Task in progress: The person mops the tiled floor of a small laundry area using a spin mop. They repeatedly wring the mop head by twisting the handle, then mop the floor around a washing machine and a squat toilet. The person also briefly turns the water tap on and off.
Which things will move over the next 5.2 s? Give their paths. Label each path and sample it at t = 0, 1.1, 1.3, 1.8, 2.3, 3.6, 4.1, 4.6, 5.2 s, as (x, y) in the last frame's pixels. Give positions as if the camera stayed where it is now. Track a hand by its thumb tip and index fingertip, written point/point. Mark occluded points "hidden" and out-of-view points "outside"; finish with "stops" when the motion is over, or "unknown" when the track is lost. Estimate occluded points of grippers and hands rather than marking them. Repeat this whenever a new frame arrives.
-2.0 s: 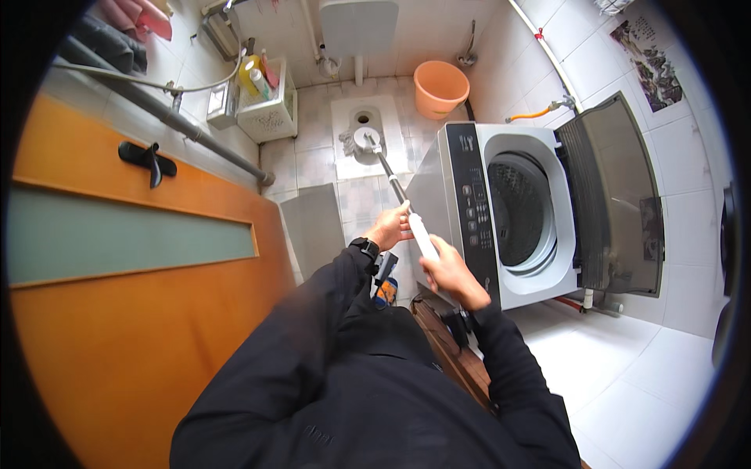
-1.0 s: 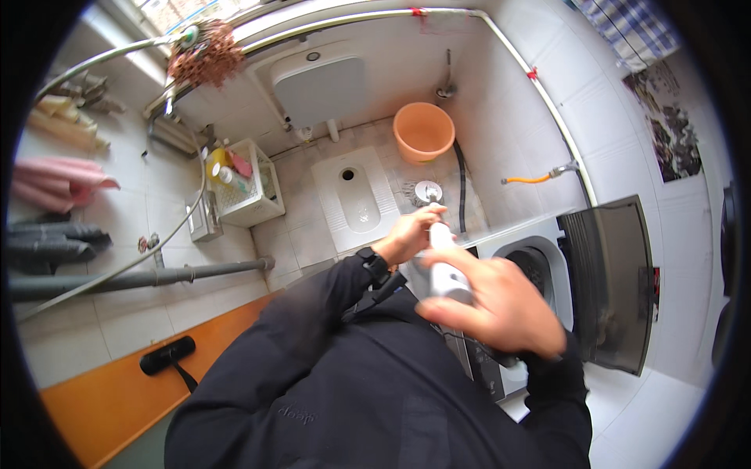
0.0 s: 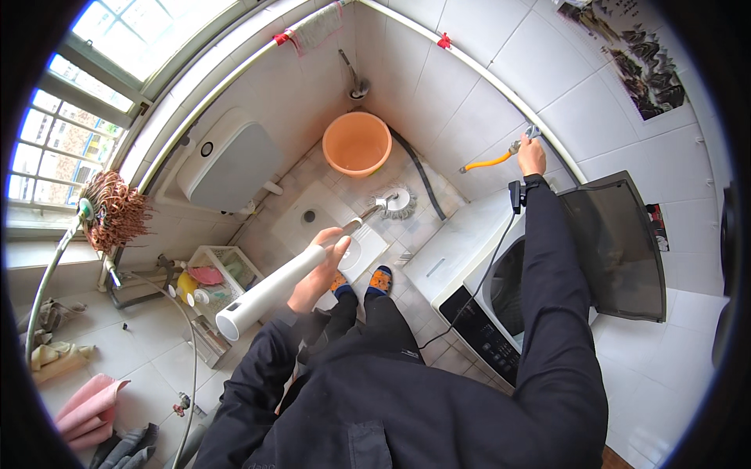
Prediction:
spin mop with metal pole and white grip: (352, 226) (387, 290) (381, 299) (372, 306) (379, 297) (362, 317) (390, 269) (392, 280) (369, 326)
left hand: (346, 244)/(341, 236) (395, 330)/(408, 320) (387, 315)/(387, 304) (377, 323)/(373, 324) (371, 326)/(380, 321) (355, 356)/(353, 349) (393, 278)/(394, 280) (379, 303)/(375, 297) (379, 360)/(379, 349)
right hand: (523, 135)/(526, 145) (386, 411)/(407, 384) (356, 429)/(383, 406) (329, 435)/(351, 419) (336, 423)/(357, 405) (328, 453)/(345, 436) (339, 373)/(361, 358) (350, 391)/(368, 375) (351, 462)/(364, 439)

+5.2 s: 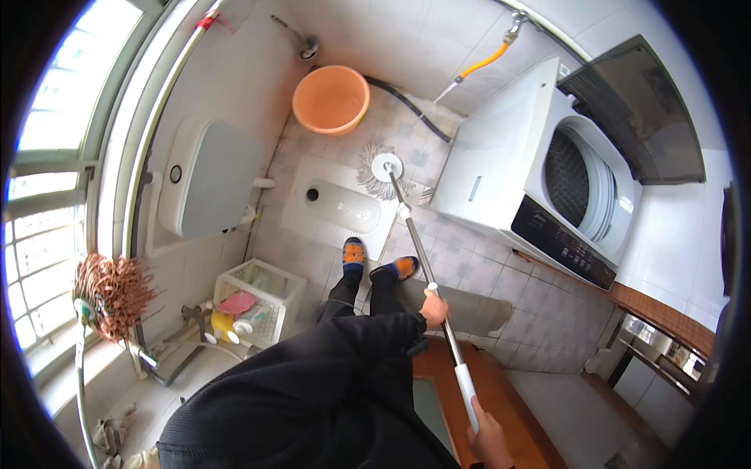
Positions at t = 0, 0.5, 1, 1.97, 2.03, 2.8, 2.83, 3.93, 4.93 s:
spin mop with metal pole and white grip: (429, 279) (352, 234) (363, 263) (469, 242) (471, 238) (477, 311) (478, 315) (424, 304) (453, 349)
left hand: (450, 309)/(446, 298) (371, 243)/(368, 244) (385, 249)/(384, 251) (483, 219)/(487, 220) (485, 210)/(489, 212) (503, 313)/(501, 321) (502, 318)/(500, 326) (438, 295)/(437, 304) (473, 352)/(468, 364)
right hand: (472, 429)/(477, 400) (433, 362)/(420, 333) (516, 314)/(483, 300) (637, 269)/(603, 265) (642, 267)/(608, 261) outside/(582, 453) outside/(575, 456) (536, 454)/(532, 430) outside/(523, 458)

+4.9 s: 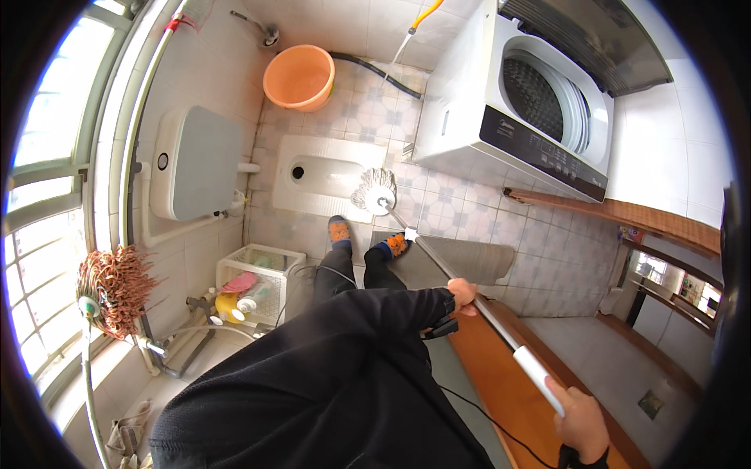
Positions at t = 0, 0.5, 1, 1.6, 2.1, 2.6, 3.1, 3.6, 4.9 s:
spin mop with metal pole and white grip: (453, 278) (382, 248) (406, 229) (432, 231) (441, 180) (414, 174) (396, 149) (406, 148) (427, 2)
left hand: (478, 285)/(475, 298) (405, 255)/(407, 265) (427, 231)/(428, 244) (440, 228)/(439, 240) (450, 186)/(447, 196) (427, 192)/(423, 202) (425, 173)/(417, 184) (425, 161)/(423, 171) outside
right hand: (562, 416)/(552, 382) (509, 377)/(492, 350) (531, 392)/(528, 355) (539, 373)/(537, 345) (520, 346)/(528, 316) (457, 335)/(469, 299) (441, 301)/(449, 263) (468, 284)/(482, 257) outside

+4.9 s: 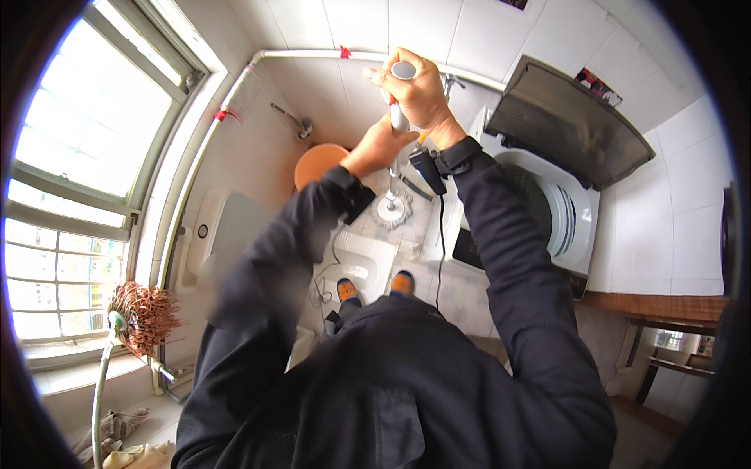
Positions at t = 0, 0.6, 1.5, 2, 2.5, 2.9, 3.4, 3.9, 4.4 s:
spin mop with metal pole and white grip: (395, 158) (390, 153) (414, 90) (396, 103) (384, 160) (369, 152) (392, 91) (408, 100) (416, 96)
left hand: (424, 133)/(414, 114) (432, 120)/(423, 114) (446, 109)/(430, 106) (430, 116)/(421, 112) (426, 123)/(417, 124) (406, 144)/(395, 152) (445, 94)/(425, 93) (442, 106)/(429, 108) (444, 113)/(427, 115)
right hand: (371, 67)/(383, 74) (364, 52)/(375, 59) (387, 3)/(403, 24) (353, 33)/(372, 49) (351, 62)/(367, 72) (318, 77)/(346, 92) outside (373, 46)/(391, 57) (384, 24)/(410, 43)

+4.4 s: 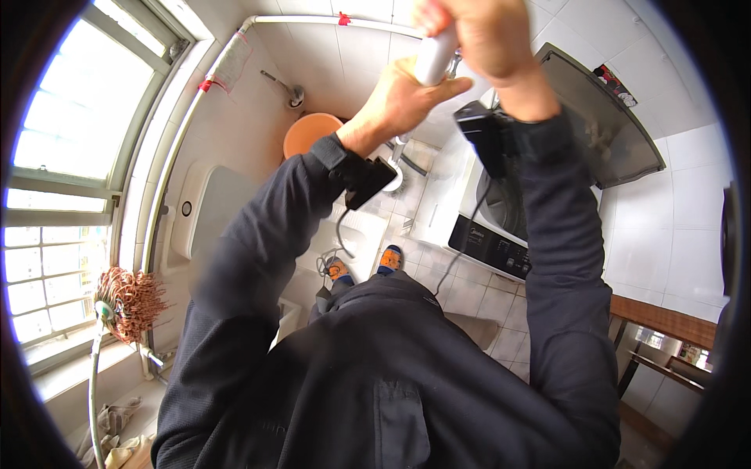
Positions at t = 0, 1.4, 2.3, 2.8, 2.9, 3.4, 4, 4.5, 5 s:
spin mop with metal pole and white grip: (428, 75) (426, 74) (401, 90) (411, 72) (399, 87) (407, 76) (355, 124) (325, 109) (359, 39)
left hand: (457, 95)/(435, 95) (458, 91)/(440, 84) (440, 88)/(425, 85) (450, 80)/(437, 70) (440, 88)/(429, 77) (441, 79)/(429, 77) (386, 102)/(373, 113) (389, 104)/(372, 103) (437, 53)/(432, 42)
right hand: outside/(432, 14) outside/(414, 13) (370, 16)/(393, 33) (365, 11)/(394, 27) (357, 35)/(375, 46) (378, 10)/(386, 19) (293, 39)/(324, 54) outside/(238, 4) unknown

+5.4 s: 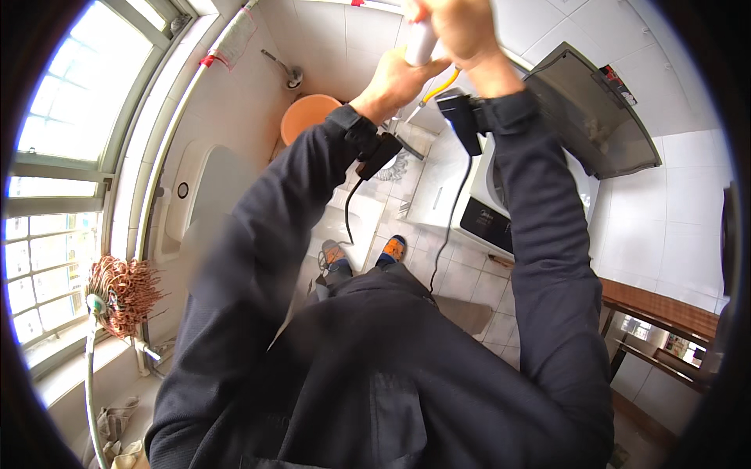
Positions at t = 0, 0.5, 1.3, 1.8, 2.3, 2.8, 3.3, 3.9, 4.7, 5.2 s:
spin mop with metal pole and white grip: (418, 56) (446, 64) (492, 47) (486, 40) (451, 60) (429, 84) (424, 96) (426, 166) (373, 234) (355, 223)
left hand: (446, 66)/(435, 64) (474, 80)/(452, 80) (517, 70)/(498, 52) (513, 60)/(493, 51) (476, 66)/(462, 67) (455, 88)/(447, 75) (456, 101)/(445, 88) (451, 180)/(442, 176) (406, 235)/(390, 232) (400, 229)/(383, 226)
right hand: outside/(414, 10) outside/(464, 0) outside unknown

